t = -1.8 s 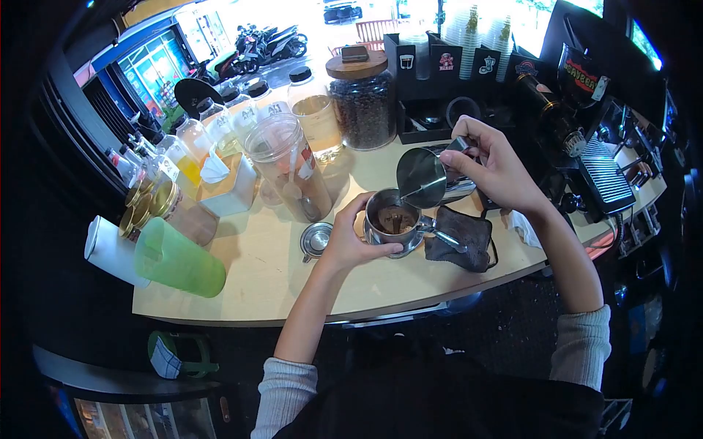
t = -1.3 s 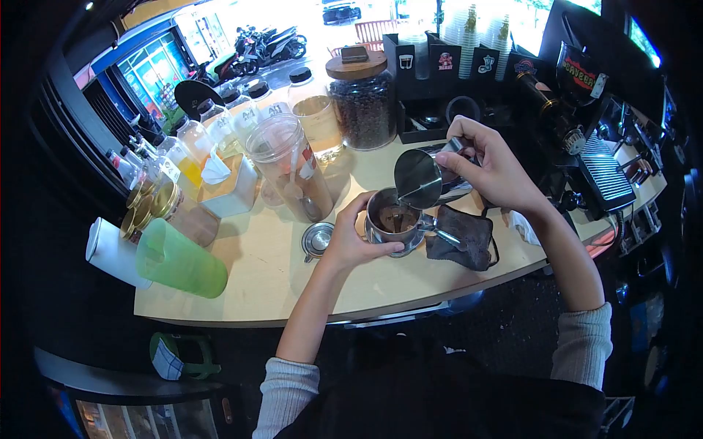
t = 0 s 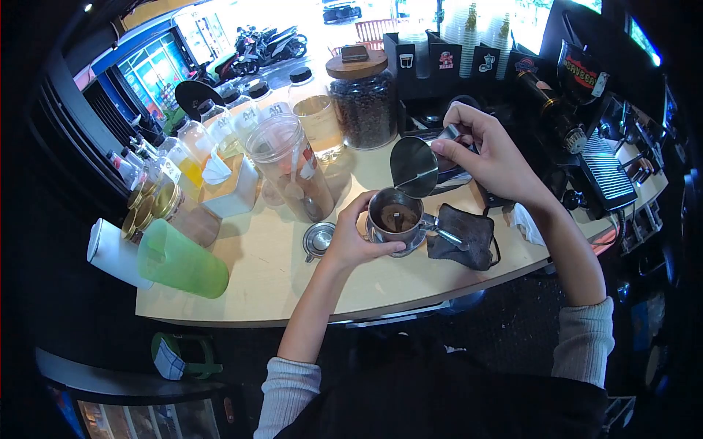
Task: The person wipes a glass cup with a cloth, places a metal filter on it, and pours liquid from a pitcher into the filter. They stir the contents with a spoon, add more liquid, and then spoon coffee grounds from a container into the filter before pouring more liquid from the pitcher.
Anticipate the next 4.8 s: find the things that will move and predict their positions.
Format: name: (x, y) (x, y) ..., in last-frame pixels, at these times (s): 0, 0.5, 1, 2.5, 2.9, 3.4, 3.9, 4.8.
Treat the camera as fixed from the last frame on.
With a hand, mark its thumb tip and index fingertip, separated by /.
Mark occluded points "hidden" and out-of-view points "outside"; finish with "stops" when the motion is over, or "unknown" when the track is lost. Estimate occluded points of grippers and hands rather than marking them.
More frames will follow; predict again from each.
metal spoon: (447, 235) (447, 235) (447, 235) (436, 229) (473, 209) (434, 195) (432, 210) (429, 222)
right hand: (434, 145)/(456, 143) (428, 141)/(447, 140) (438, 144)/(456, 144) (438, 232)/(444, 226) (463, 209)/(465, 207) (459, 197)/(454, 201) (433, 221)/(425, 212) (438, 230)/(427, 220)

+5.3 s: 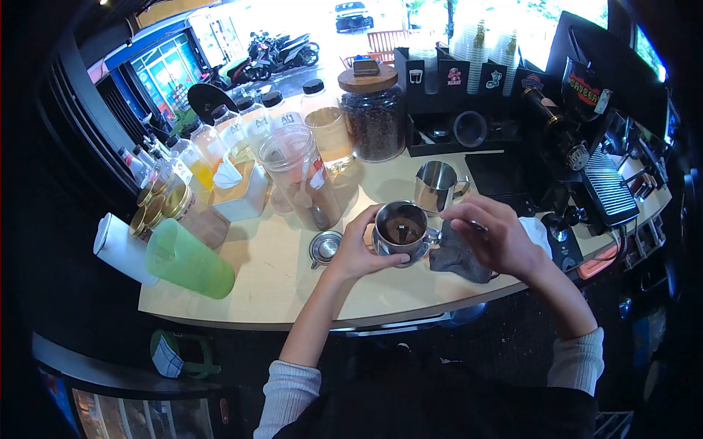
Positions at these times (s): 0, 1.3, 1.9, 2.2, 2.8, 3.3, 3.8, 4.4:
metal coffee filter: (401, 229) (402, 220) (403, 219) (405, 221) (408, 214) (411, 220) stops
metal spoon: (467, 222) (427, 239) (431, 242) (433, 241) (438, 229) (439, 230) (442, 238) (444, 243)
left hand: (407, 261)/(394, 209) (406, 252)/(401, 189) (403, 252)/(410, 190) (405, 254)/(413, 192) (416, 245)/(404, 188) stops
right hand: (451, 230)/(447, 215) (453, 274)/(441, 255) (460, 272)/(447, 260) (462, 274)/(448, 260) (459, 270)/(452, 251) (460, 274)/(449, 256) (454, 272)/(448, 254) (450, 276)/(448, 258)

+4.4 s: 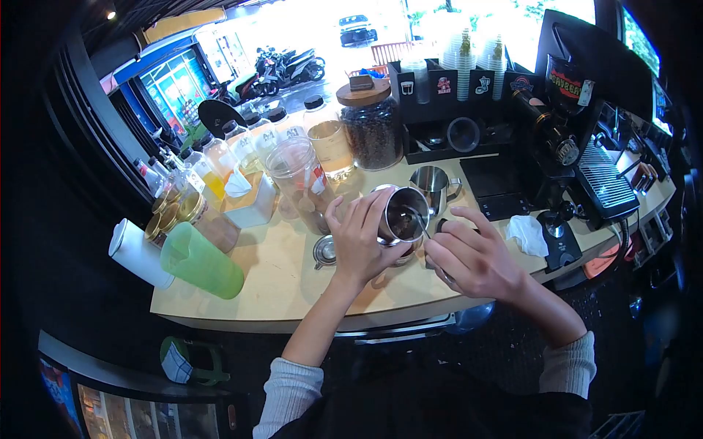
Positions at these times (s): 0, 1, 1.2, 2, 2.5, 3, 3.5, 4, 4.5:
metal spoon: (425, 233) (417, 237) (416, 239) (428, 241) (440, 222) (429, 227) (420, 241) (423, 236) (426, 232)
left hand: (411, 239)/(391, 190) (410, 247)/(392, 188) (407, 244)/(392, 185) (391, 248)/(395, 190) (391, 249)/(400, 189) (393, 250)/(399, 192) (398, 249)/(402, 191) stops
right hand: (433, 264)/(429, 246) (442, 273)/(429, 260) (446, 272)/(430, 257) (450, 264)/(441, 247) (457, 229)/(451, 221) (450, 244)/(434, 231) (444, 265)/(427, 249) (447, 259)/(427, 244) (445, 246)/(427, 230)

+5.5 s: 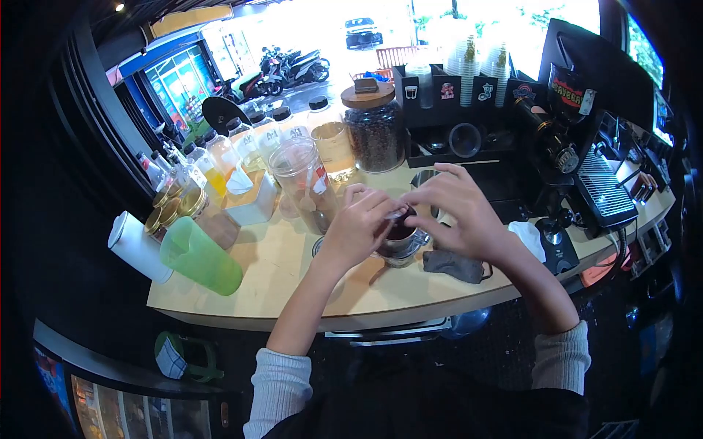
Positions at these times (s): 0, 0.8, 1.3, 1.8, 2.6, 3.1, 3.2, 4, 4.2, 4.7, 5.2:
metal spoon: (395, 212) (354, 198) (348, 194) (354, 194) (354, 196) (344, 199) (343, 199) (344, 205) (345, 205) (345, 209) (348, 210)
left hand: (393, 218)/(402, 203) (360, 196)/(364, 189) (356, 194)/(358, 183) (362, 191)/(364, 181) (361, 195)/(363, 184) (352, 196)/(353, 185) (351, 197)/(353, 186) (352, 202)/(354, 190) (352, 203)/(354, 190) (352, 206)/(354, 194) (354, 209)/(355, 196)
right hand: (417, 223)/(408, 209) (448, 193)/(448, 200) (453, 157)/(458, 167) (432, 160)/(445, 164) (428, 164)/(443, 166) (416, 165)/(430, 165) (414, 165)/(429, 164) (425, 163)/(439, 164) (424, 166)/(439, 167) (413, 168)/(428, 168) (427, 171)/(445, 170)

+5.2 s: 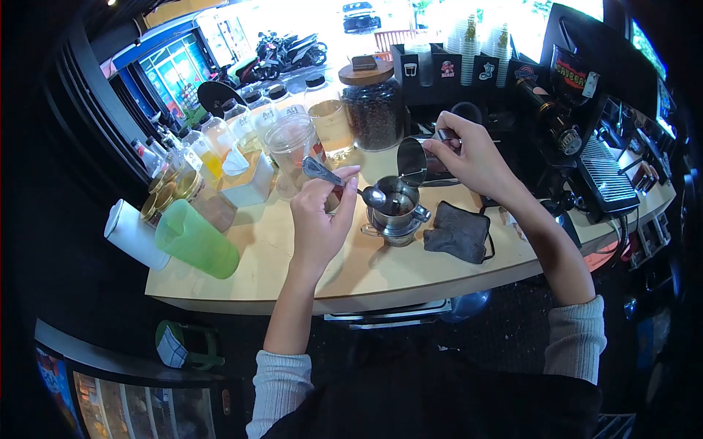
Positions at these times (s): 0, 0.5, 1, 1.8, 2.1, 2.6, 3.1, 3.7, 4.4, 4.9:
stainless steel pitcher: (424, 160) (440, 163) (424, 173) (415, 165) stops
metal coffee filter: (394, 207) (394, 207) (394, 207) (394, 207) (394, 207) (392, 190) (369, 176) (362, 173) (390, 177) (391, 181)
metal spoon: (346, 184) (349, 182) (349, 185) (402, 202) (419, 199) (418, 191) (392, 177) (402, 163) (432, 167) (430, 162)
left hand: (352, 183)/(353, 170) (356, 179)/(356, 174) (361, 183)/(355, 181) (397, 203)/(401, 182) (404, 216)/(376, 173) (408, 220)/(389, 174) (383, 216)/(377, 157) (376, 213)/(376, 152) (393, 215)/(393, 155) (388, 219)/(391, 158)
right hand: (428, 145)/(447, 144) (445, 135)/(456, 143) (437, 156)/(443, 164) (408, 204)/(387, 172) (431, 207)/(418, 190) (431, 208)/(428, 199) (422, 186)/(417, 184) (443, 154)/(425, 153) (465, 139)/(450, 147) (451, 131)/(436, 147)

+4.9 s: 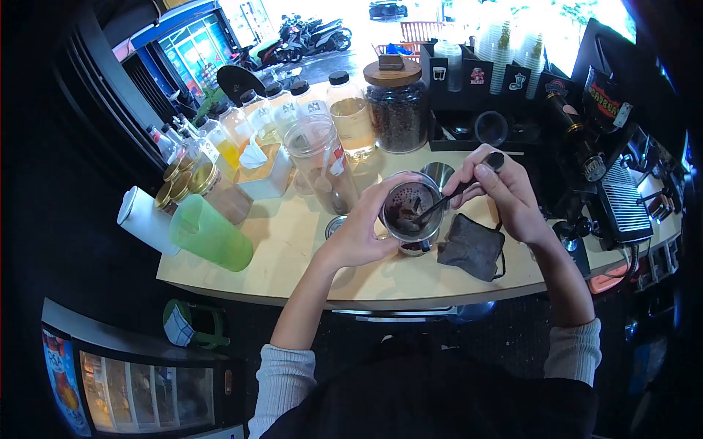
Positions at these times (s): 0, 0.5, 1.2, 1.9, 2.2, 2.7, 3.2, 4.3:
metal coffee filter: (412, 210) (410, 218) (415, 217) (425, 219) (420, 219) (422, 220) (429, 219) (432, 219)
metal spoon: (454, 193) (451, 195) (461, 202) (451, 185) (461, 197) (459, 195) (459, 201) (466, 185)
right hand: (479, 164)/(462, 177) (472, 167)/(455, 177) (482, 178)/(462, 191) (465, 161)/(453, 175) (478, 174)/(460, 188) (477, 175)/(459, 186) (478, 185)/(459, 194) (473, 158)/(463, 168)

